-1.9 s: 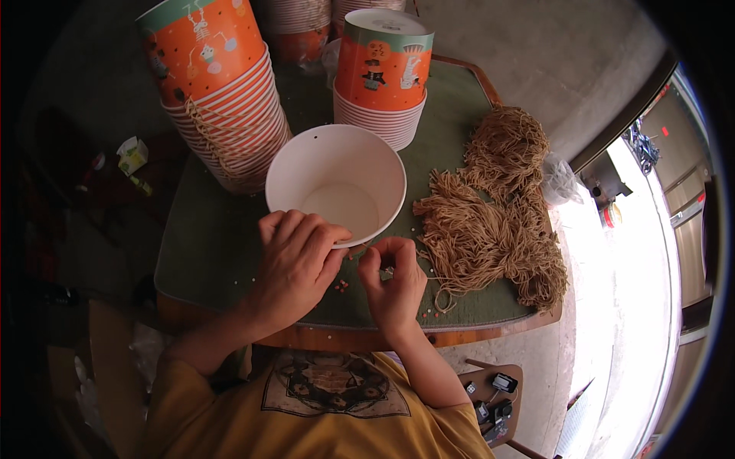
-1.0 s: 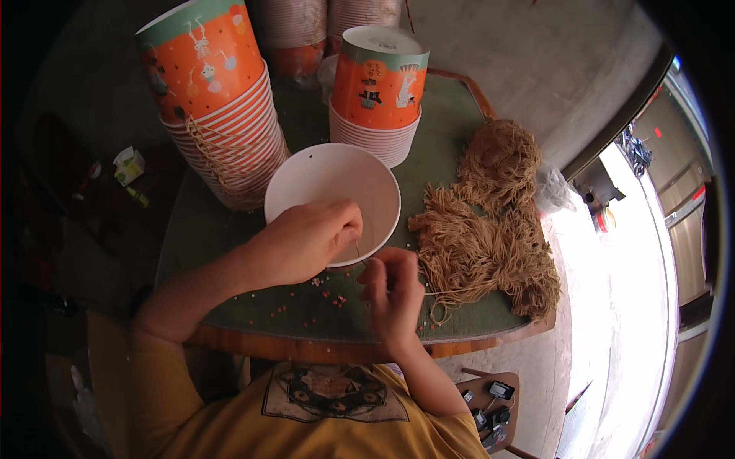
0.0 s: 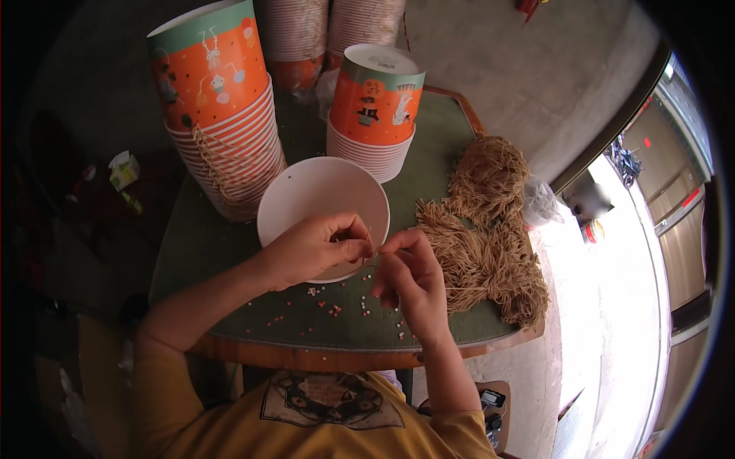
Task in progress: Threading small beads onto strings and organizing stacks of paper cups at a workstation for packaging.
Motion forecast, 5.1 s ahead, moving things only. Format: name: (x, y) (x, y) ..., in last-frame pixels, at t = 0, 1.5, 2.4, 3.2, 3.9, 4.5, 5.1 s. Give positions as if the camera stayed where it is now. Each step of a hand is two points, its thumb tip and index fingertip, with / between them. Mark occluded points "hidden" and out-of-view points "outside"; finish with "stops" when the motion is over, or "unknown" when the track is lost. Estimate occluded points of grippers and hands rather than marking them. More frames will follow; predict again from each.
orange paper bucket with white interior: (324, 209) (339, 210) stops
piece of tan twine: (374, 252) (393, 251) (386, 263) (377, 267) (385, 265) (381, 267) (382, 274)
left hand: (368, 248)/(369, 250) (385, 253)/(387, 255) (375, 261)/(391, 243) (365, 268)/(370, 258) (372, 267)/(370, 250) (373, 272)/(378, 250) (370, 272)/(373, 263)
right hand: (385, 253)/(382, 247) (380, 272)/(385, 265) (381, 269)/(391, 267) (375, 278)/(380, 274) (382, 270)/(390, 269) (385, 276)/(393, 270) (390, 276)/(391, 277)

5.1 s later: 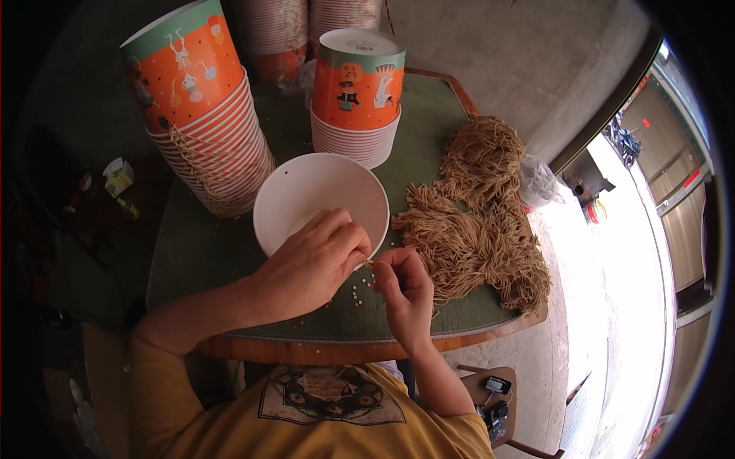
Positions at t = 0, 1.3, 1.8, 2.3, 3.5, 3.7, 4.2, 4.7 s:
orange paper bucket with white interior: (320, 203) (318, 208) (321, 215) (333, 193) (303, 205) stops
piece of tan twine: (369, 263) (354, 288) (349, 307) (315, 311) (370, 214) (370, 216) (357, 207) (352, 211)
left hand: (356, 261)/(357, 252) (350, 269)/(361, 256) (348, 291)/(357, 301) (307, 249)/(318, 255) (247, 219)/(242, 218) (361, 325)/(344, 308) (346, 297)/(334, 298) (325, 250)/(332, 226)
right hand: (378, 264)/(379, 265) (363, 292)/(358, 300) (334, 331)/(325, 330) (311, 332)/(323, 339) (426, 220)/(422, 244) (415, 220)/(403, 247) (363, 299)/(359, 278) (365, 265)/(372, 266)

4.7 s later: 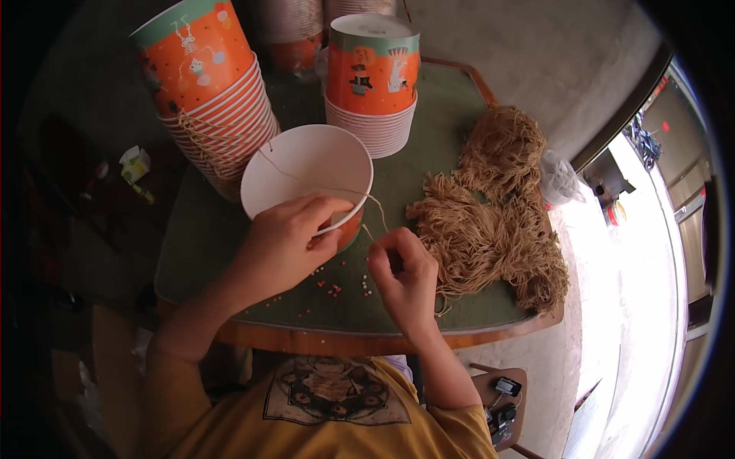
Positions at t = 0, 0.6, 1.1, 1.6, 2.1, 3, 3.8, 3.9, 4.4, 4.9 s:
piece of tan twine: (365, 196) (354, 211) (364, 214) (363, 209) (283, 177) (379, 217) (382, 208) (381, 212) (368, 218) (370, 224)
left hand: (335, 236)/(342, 211) (325, 248)/(351, 216) (343, 232)/(345, 229) (343, 227)/(342, 228) (356, 218)/(358, 213) (367, 219)/(369, 220) (371, 218)/(370, 223) (370, 217)/(370, 224) (359, 213)/(367, 213) (357, 223)/(364, 209)
right hand: (376, 253)/(383, 255) (362, 251)/(367, 256) (359, 241)/(366, 245) (357, 240)/(362, 241) (366, 227)/(367, 220) (391, 226)/(388, 214) (375, 237)/(385, 231) (372, 235)/(381, 232) (365, 241)/(365, 223) (371, 231)/(381, 219)

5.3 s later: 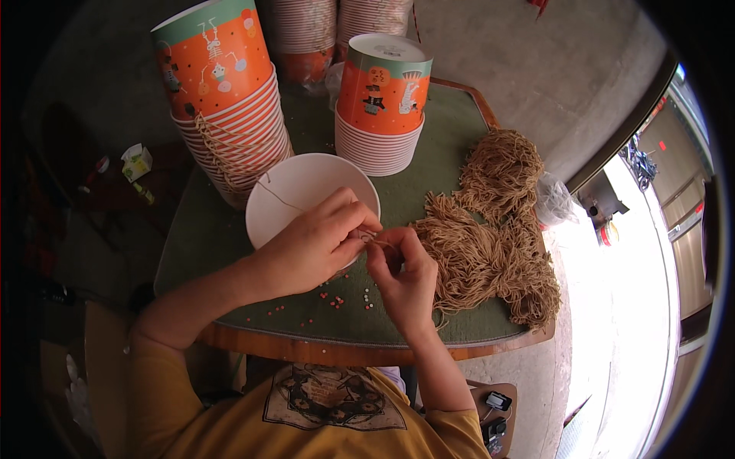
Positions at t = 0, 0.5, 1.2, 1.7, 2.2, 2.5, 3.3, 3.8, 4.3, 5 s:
piece of tan twine: (371, 239) (366, 243) (370, 245) (367, 250) (369, 240) (372, 242) (367, 240) (369, 246) (369, 252) (357, 256)
left hand: (360, 241)/(367, 231) (353, 244)/(357, 236) (353, 247)/(357, 237) (348, 243)/(355, 237) (356, 244)/(360, 232) (360, 245)/(363, 230) (361, 246)/(363, 231) (360, 246)/(371, 228) (348, 252)/(366, 240) (350, 243)/(358, 235)
right hand: (368, 249)/(379, 246) (366, 257)/(374, 252) (367, 251)/(371, 249) (361, 256)/(369, 251) (366, 249)/(372, 249) (368, 248)/(378, 248) (373, 257)/(376, 243) (371, 254)/(377, 251) (376, 260)/(378, 261) (358, 278)/(362, 275)

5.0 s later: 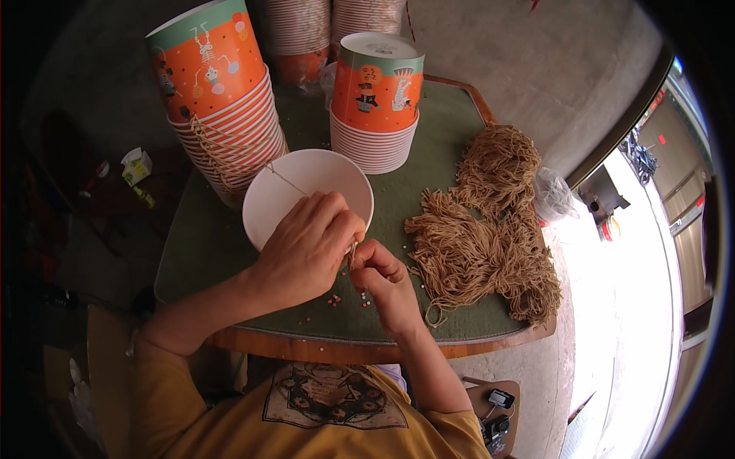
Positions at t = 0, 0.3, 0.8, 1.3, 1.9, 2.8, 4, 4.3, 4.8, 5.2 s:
orange paper bucket with white interior: (307, 193) (309, 188) (306, 187) (309, 201) (340, 193) (294, 123) (209, 46) (213, 54) (209, 61) (209, 61)
piece of tan twine: (353, 252) (351, 253) (348, 246) (335, 243) (319, 262) hidden (199, 140) (208, 142) (201, 134) (201, 134)
left hand: (345, 240)/(352, 231) (341, 242)/(346, 231) (334, 230)/(345, 224) (327, 281)/(332, 272) (313, 239)/(321, 240) (200, 140)/(189, 53) unknown
right hand: (354, 274)/(358, 272) (354, 271)/(351, 265) (347, 273)/(348, 275) (335, 300)/(334, 287) (330, 307)/(322, 293) (380, 48)/(374, 56) (237, 39)/(273, 31) (245, 57)/(275, 43) (397, 62)/(394, 58) (408, 43)/(405, 41)

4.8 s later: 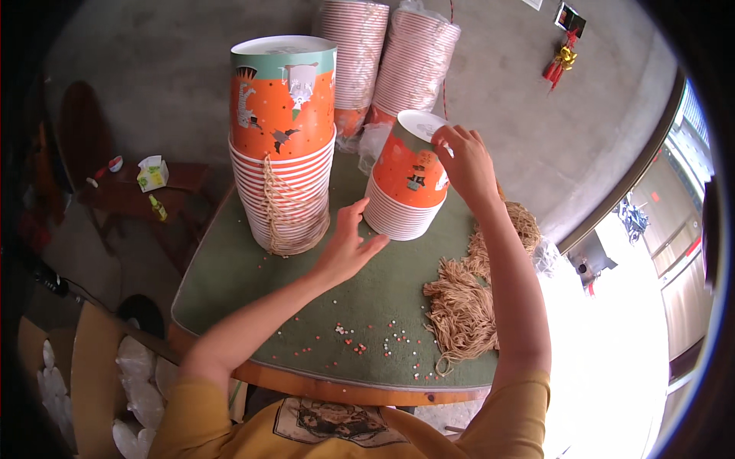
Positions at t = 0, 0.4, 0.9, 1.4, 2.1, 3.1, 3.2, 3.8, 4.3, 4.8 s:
orange paper bucket with white interior: (413, 160) (421, 151) (506, 154) (370, 255) stops
piece of tan twine: hidden hidden hidden hidden (425, 325) (421, 343) (422, 344) (392, 306) (387, 305) (436, 351)
left hand: (385, 242)/(364, 199) (404, 217)/(372, 180) (448, 243)/(448, 199) (368, 304)/(390, 289) (416, 336)/(427, 312) (321, 276)/(337, 260) (328, 277)/(341, 266) (370, 308)/(393, 294) (381, 304)/(393, 293) (390, 301)/(401, 288)
right hand: (441, 147)/(439, 142) (454, 131)/(451, 129) (554, 220)/(553, 213) (439, 329)/(443, 326) (437, 328)/(438, 329) (353, 343)/(353, 336) (353, 341)/(359, 336) (390, 319)/(399, 314) (392, 308)/(398, 306) (397, 303)/(401, 300)

